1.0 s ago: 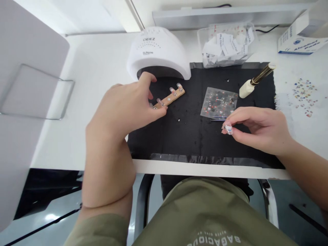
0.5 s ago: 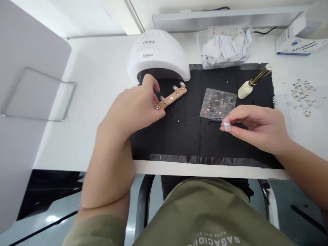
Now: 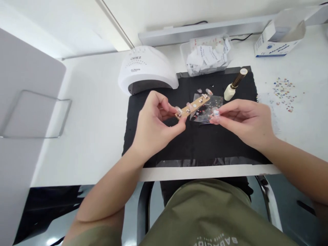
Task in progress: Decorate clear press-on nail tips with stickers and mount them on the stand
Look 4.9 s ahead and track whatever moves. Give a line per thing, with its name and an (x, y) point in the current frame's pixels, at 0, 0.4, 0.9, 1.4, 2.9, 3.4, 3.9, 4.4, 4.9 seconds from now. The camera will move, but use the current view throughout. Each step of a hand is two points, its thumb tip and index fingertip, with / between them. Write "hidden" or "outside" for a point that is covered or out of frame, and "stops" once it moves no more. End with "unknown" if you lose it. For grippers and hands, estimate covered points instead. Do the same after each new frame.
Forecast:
wooden nail tip stand: (194, 107) (197, 104) (211, 109) (211, 109) (176, 82) (175, 84) (176, 86) (196, 98) (196, 100)
white-blue decorated nail tip: (216, 113) (215, 113) (212, 108) (213, 111) (173, 75) (172, 74) (173, 76) (193, 88) (194, 89)
clear pinkish decorated nail tip: (200, 91) (200, 91) (200, 91) (200, 91) (200, 91) (202, 100) (204, 109) (198, 117) hidden
pink nail tip on metal peg: (189, 105) (190, 105) (202, 118) (205, 122) (167, 83) (167, 82) (167, 82) (186, 97) (186, 99)
left hand: (186, 120)/(163, 111) (196, 121)/(163, 113) (207, 131)/(176, 126) (207, 133)/(179, 127) (172, 97)/(147, 98) (172, 97)/(147, 97) (175, 99)/(150, 99) (190, 113)/(168, 114) (190, 114)/(167, 115)
right hand: (212, 120)/(215, 118) (213, 116)/(213, 114) (210, 114)/(209, 112) (211, 112)/(209, 110) (210, 88)/(204, 90) (207, 93)/(205, 98) (202, 116)/(198, 107) (192, 122)/(194, 112) (191, 125)/(195, 116)

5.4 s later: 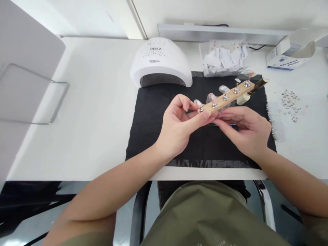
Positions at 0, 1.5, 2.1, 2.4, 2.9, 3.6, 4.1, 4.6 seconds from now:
wooden nail tip stand: (225, 99) (220, 99) (223, 102) (224, 103) (225, 103) (221, 130) (213, 133) (214, 131)
white-blue decorated nail tip: (223, 89) (218, 90) (221, 91) (223, 94) (225, 96) (223, 132) (214, 133) (214, 131)
clear pinkish decorated nail tip: hidden (213, 120) (212, 122) (213, 121) (225, 121) (250, 116) (233, 127) (226, 128)
pink nail tip on metal peg: (212, 98) (208, 97) (211, 100) (212, 102) (213, 103) (213, 132) (205, 135) (206, 134)
left hand: (217, 114)/(185, 112) (210, 112)/(186, 113) (212, 116)/(187, 114) (215, 117)/(188, 114) (220, 113)/(185, 109) (205, 134)/(192, 121) (195, 137)/(191, 130) (196, 137)/(193, 130)
right hand: (214, 121)/(216, 115) (214, 126)/(208, 119) (217, 127)/(210, 128) (216, 129)/(211, 130) (224, 128)/(220, 131) (246, 120)/(238, 104) (231, 131)/(221, 120) (227, 131)/(217, 125)

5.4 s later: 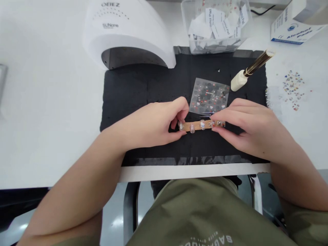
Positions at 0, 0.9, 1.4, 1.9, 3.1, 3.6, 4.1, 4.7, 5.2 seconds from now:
right hand: (217, 122)/(213, 128) (215, 124)/(216, 132) (215, 124)/(220, 135) (215, 124)/(223, 135) (215, 125)/(219, 136) (216, 125)/(214, 129) (224, 121)/(215, 121) (221, 125)/(215, 128) (220, 124)/(215, 133)

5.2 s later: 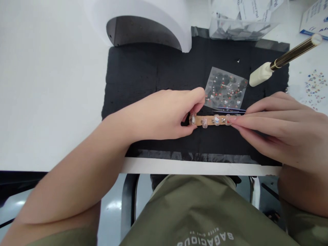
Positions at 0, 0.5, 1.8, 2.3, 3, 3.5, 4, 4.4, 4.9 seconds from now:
wooden nail tip stand: (216, 120) (216, 120) (216, 120) (216, 119) (220, 112) (241, 80) (261, 98) (262, 95) (210, 67)
white-blue decorated nail tip: (216, 120) (216, 120) (217, 120) (218, 117) (228, 108) (245, 64) (269, 93) (271, 89) (216, 57)
clear pinkish decorated nail tip: (228, 120) (228, 120) (231, 119) (230, 118) (239, 109) (275, 50) (305, 81) (312, 74) (227, 48)
pink nail tip on metal peg: (205, 123) (205, 123) (207, 123) (206, 120) (217, 107) (224, 80) (241, 109) (248, 118) (229, 117)
left hand: (190, 124)/(192, 115) (190, 125)/(191, 115) (190, 125)/(189, 115) (192, 123)/(190, 113) (202, 119)/(188, 91) (211, 105)/(176, 85) (236, 125)/(185, 100) (237, 122)/(181, 99) (206, 84)/(165, 68)
right hand: (236, 121)/(230, 130) (230, 124)/(239, 139) (239, 113)/(234, 125) (250, 113)/(245, 121) (247, 133)/(245, 151) (242, 121)/(237, 116) (232, 113)/(219, 106) (235, 117)/(235, 109) (229, 113)/(219, 111)

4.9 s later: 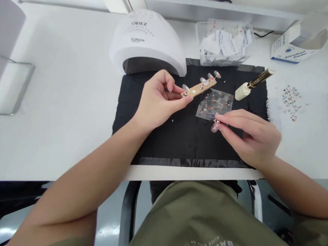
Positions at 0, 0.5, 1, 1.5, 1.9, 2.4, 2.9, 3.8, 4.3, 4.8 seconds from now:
wooden nail tip stand: (200, 88) (193, 83) (190, 86) (190, 86) (194, 93) (198, 102) (197, 108) (200, 108) stops
white-blue decorated nail tip: (204, 82) (195, 79) (190, 80) (190, 80) (193, 88) (198, 98) (198, 104) hidden hidden hidden
clear pinkish decorated nail tip: (211, 77) (201, 73) (197, 76) (192, 79) (189, 81) (189, 81) (188, 81) (208, 95) (207, 111) (206, 112)
pink nail tip on metal peg: (216, 126) (211, 128) (212, 124) (211, 126) (201, 138) (205, 137) stops
left hand: (197, 101)/(166, 90) (188, 97)/(164, 91) (184, 100)/(169, 78) (186, 104)/(176, 79) (182, 105)/(179, 87) (183, 110)/(182, 95) (182, 110)/(184, 98) (192, 104)/(193, 84) (210, 113)/(204, 114) (210, 116)/(206, 117)
right hand: (218, 123)/(208, 122) (213, 126)/(204, 125) (213, 125)/(204, 127) (213, 125)/(205, 126) (205, 135)/(198, 140) (211, 133)/(205, 135) (197, 87)/(190, 87) (210, 95)/(199, 89) (211, 112)/(193, 111) (212, 113)/(196, 117)

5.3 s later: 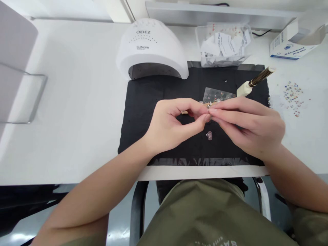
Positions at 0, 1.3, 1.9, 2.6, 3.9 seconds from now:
white-blue decorated nail tip: hidden (202, 102) (202, 102) hidden (203, 111)
clear pinkish decorated nail tip: (209, 111) (212, 106) (213, 111) (217, 109) (213, 111)
left hand: (211, 117)/(211, 120) (214, 113)/(218, 116) (216, 115)/(217, 114) (209, 109)/(212, 110) (193, 119)/(199, 103)
right hand: (217, 116)/(200, 120) (212, 119)/(203, 113) (211, 119)/(201, 112) (218, 111)/(207, 110) (216, 113)/(211, 115)

